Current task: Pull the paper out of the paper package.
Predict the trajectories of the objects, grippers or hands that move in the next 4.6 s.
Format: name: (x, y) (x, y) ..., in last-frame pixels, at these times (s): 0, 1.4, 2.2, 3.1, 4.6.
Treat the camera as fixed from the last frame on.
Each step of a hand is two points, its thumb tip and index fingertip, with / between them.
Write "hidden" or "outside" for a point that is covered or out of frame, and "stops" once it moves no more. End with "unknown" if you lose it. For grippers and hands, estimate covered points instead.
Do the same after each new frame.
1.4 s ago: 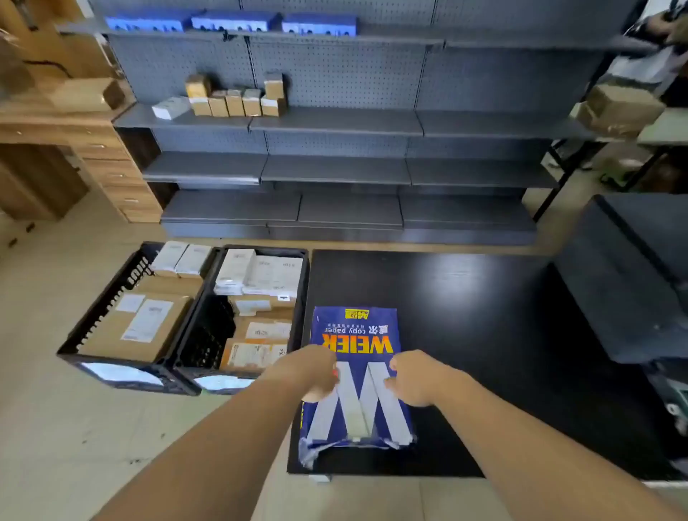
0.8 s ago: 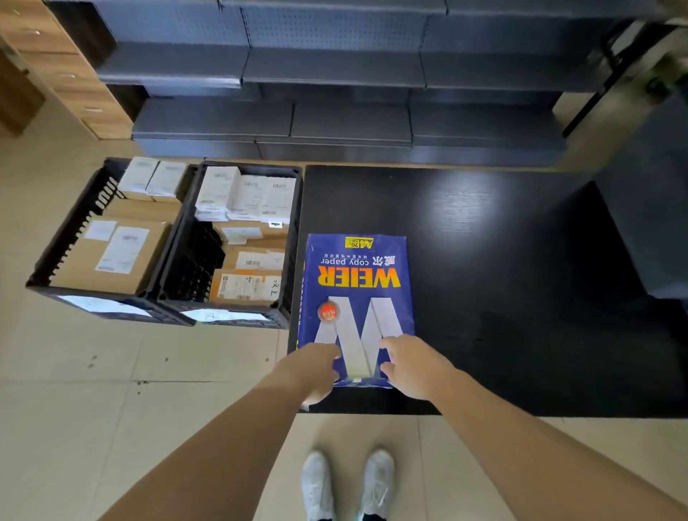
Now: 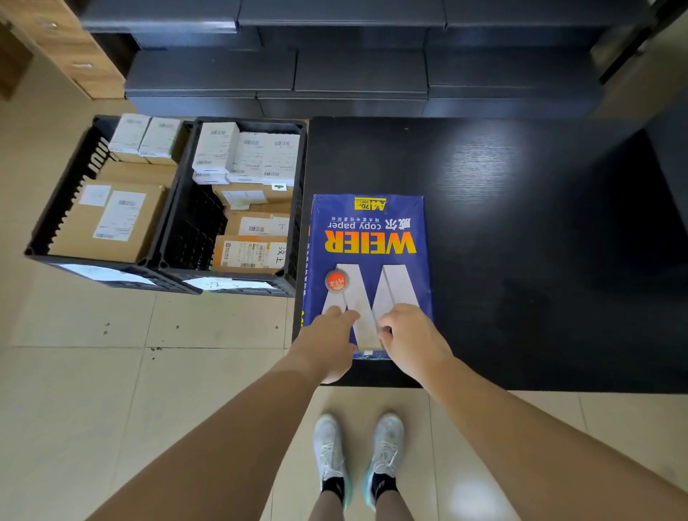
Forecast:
left hand: (352, 342)/(357, 313) (362, 329)/(364, 324) (370, 354)/(367, 337) (362, 375)/(366, 379) (371, 337)/(378, 344)
right hand: (379, 331)/(380, 334) (375, 337)/(380, 334) (383, 339)/(384, 340) (386, 373)/(388, 381) (436, 364)/(432, 363)

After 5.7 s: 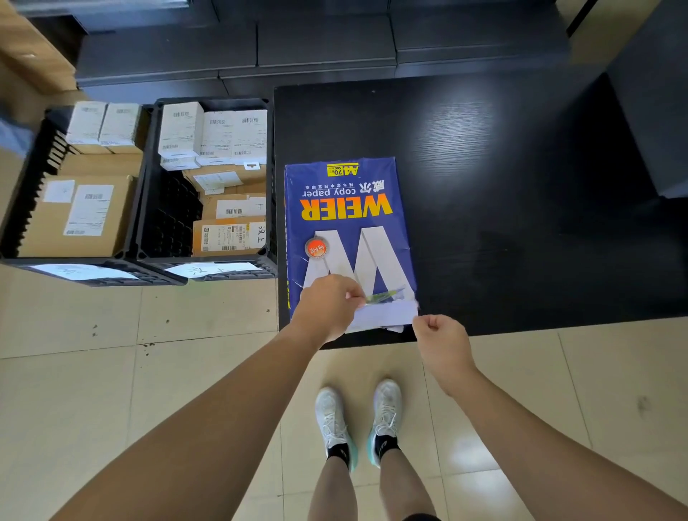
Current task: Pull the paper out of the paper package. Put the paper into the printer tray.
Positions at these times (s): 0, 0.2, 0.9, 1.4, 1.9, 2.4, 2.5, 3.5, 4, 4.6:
stack of white paper: (376, 314) (377, 323) (371, 334) (365, 345) (364, 353) (365, 386) (367, 397) (608, 504) outside hidden
left hand: (357, 298)/(363, 306) (358, 300)/(363, 308) (355, 301)/(362, 311) (318, 326)/(274, 331) (328, 363)/(325, 369) (328, 419)/(324, 414) (328, 438)/(324, 430) outside outside outside
right hand: (420, 323)/(419, 342) (423, 334)/(420, 346) (412, 332)/(406, 340) (414, 342)/(409, 346) (408, 353)/(404, 352) (421, 415)/(414, 417) (423, 434)/(415, 435) outside outside unknown

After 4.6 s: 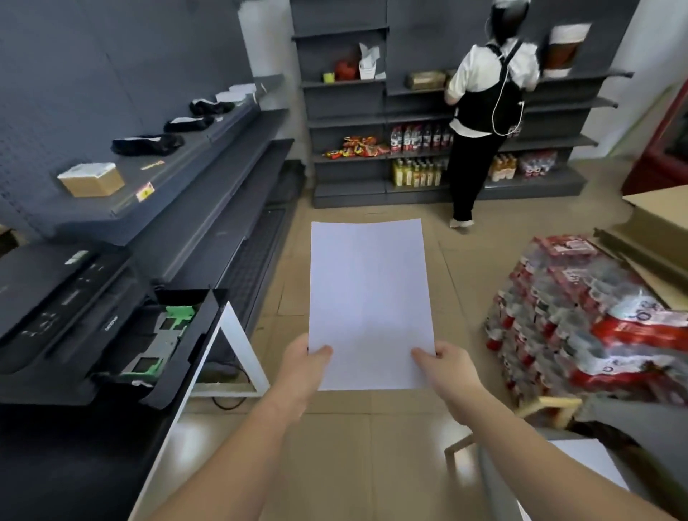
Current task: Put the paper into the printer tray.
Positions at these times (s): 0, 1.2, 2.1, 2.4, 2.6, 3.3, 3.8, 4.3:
stack of white paper: (370, 304) (282, 181) (172, 305) (168, 315) (161, 319) (158, 323) (153, 335) (152, 341)
left hand: (327, 349)/(338, 342) (269, 208)/(271, 207) (178, 325)/(181, 320) (168, 326)/(175, 327) (164, 334)/(169, 333) (159, 347)/(160, 343) (145, 353)/(146, 355) (142, 358)/(140, 361)
right hand: (416, 351)/(415, 364) (315, 196)/(323, 200) (212, 289)/(215, 294) (206, 300)/(208, 305) (198, 303)/(198, 304) (188, 303)/(186, 304) (176, 314)/(180, 316) (174, 320)/(176, 323)

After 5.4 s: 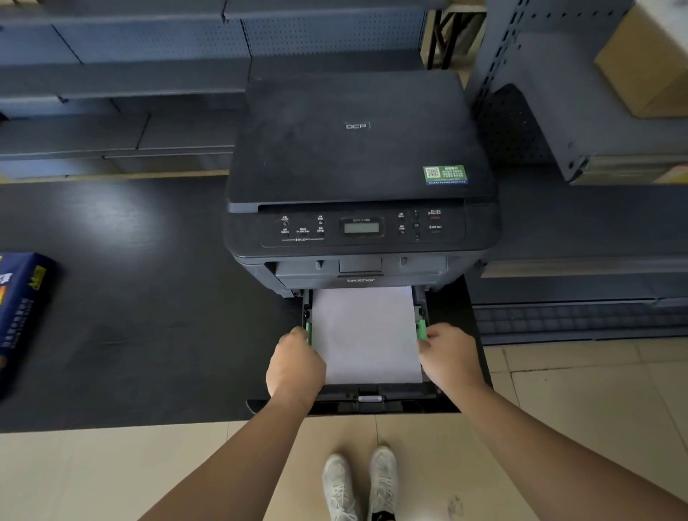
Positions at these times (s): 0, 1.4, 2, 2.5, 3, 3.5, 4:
black printer paper tray with green guides: (364, 350) (364, 350) (364, 350) (364, 350) (364, 353) (363, 316) (359, 299)
left hand: (302, 357)/(307, 341) (305, 365)/(305, 360) (303, 365)/(305, 365) (287, 385)/(268, 366) (288, 420)/(265, 393) (291, 335)/(272, 326) (293, 295)/(280, 282)
right hand: (425, 341)/(425, 341) (426, 352)/(425, 361) (427, 354)/(425, 365) (452, 372)/(464, 353) (445, 418)/(462, 387) (436, 332)/(439, 328) (429, 291)/(436, 282)

